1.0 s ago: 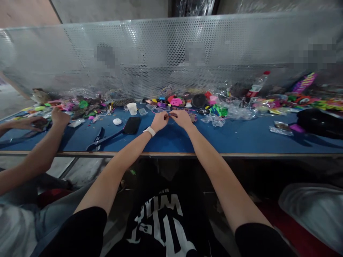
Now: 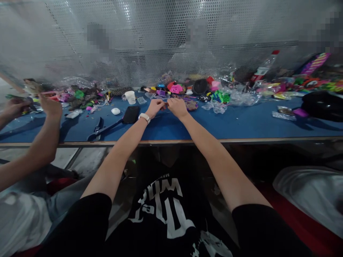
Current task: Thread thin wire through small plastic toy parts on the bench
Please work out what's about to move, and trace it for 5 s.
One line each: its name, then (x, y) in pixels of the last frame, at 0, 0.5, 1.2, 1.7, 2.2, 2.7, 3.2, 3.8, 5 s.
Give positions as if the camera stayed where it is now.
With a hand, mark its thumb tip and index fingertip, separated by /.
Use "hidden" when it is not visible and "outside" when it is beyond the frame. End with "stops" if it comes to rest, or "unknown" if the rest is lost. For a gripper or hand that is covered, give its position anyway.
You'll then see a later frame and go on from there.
thin pale wire: (166, 104) (167, 105) (168, 105) (168, 105) (168, 105) (169, 108) (169, 107) (170, 113) (170, 119)
left hand: (166, 105)/(164, 107) (168, 104)/(165, 108) (168, 106)/(167, 110) (167, 106)/(166, 109) (168, 104)/(166, 108) (166, 102)/(166, 103) (166, 100)/(165, 101) (165, 104)/(166, 104) (158, 118)/(157, 117)
right hand: (170, 103)/(168, 104) (169, 106)/(169, 105) (170, 107)/(169, 105) (170, 107)/(169, 106) (171, 106)/(169, 106) (167, 102)/(170, 105) (166, 103)/(172, 104) (170, 108)/(171, 109) (171, 111)/(170, 111)

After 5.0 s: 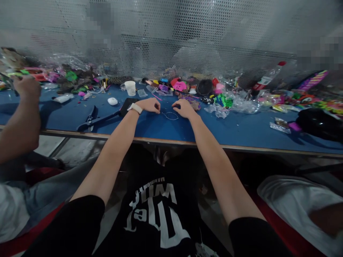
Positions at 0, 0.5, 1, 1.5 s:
left hand: (158, 114)/(157, 113) (160, 113)/(158, 112) (166, 101)/(164, 102) (170, 95)/(168, 98)
right hand: (172, 108)/(171, 108) (172, 108)/(171, 110) (168, 106)/(170, 106) (167, 100)/(172, 106)

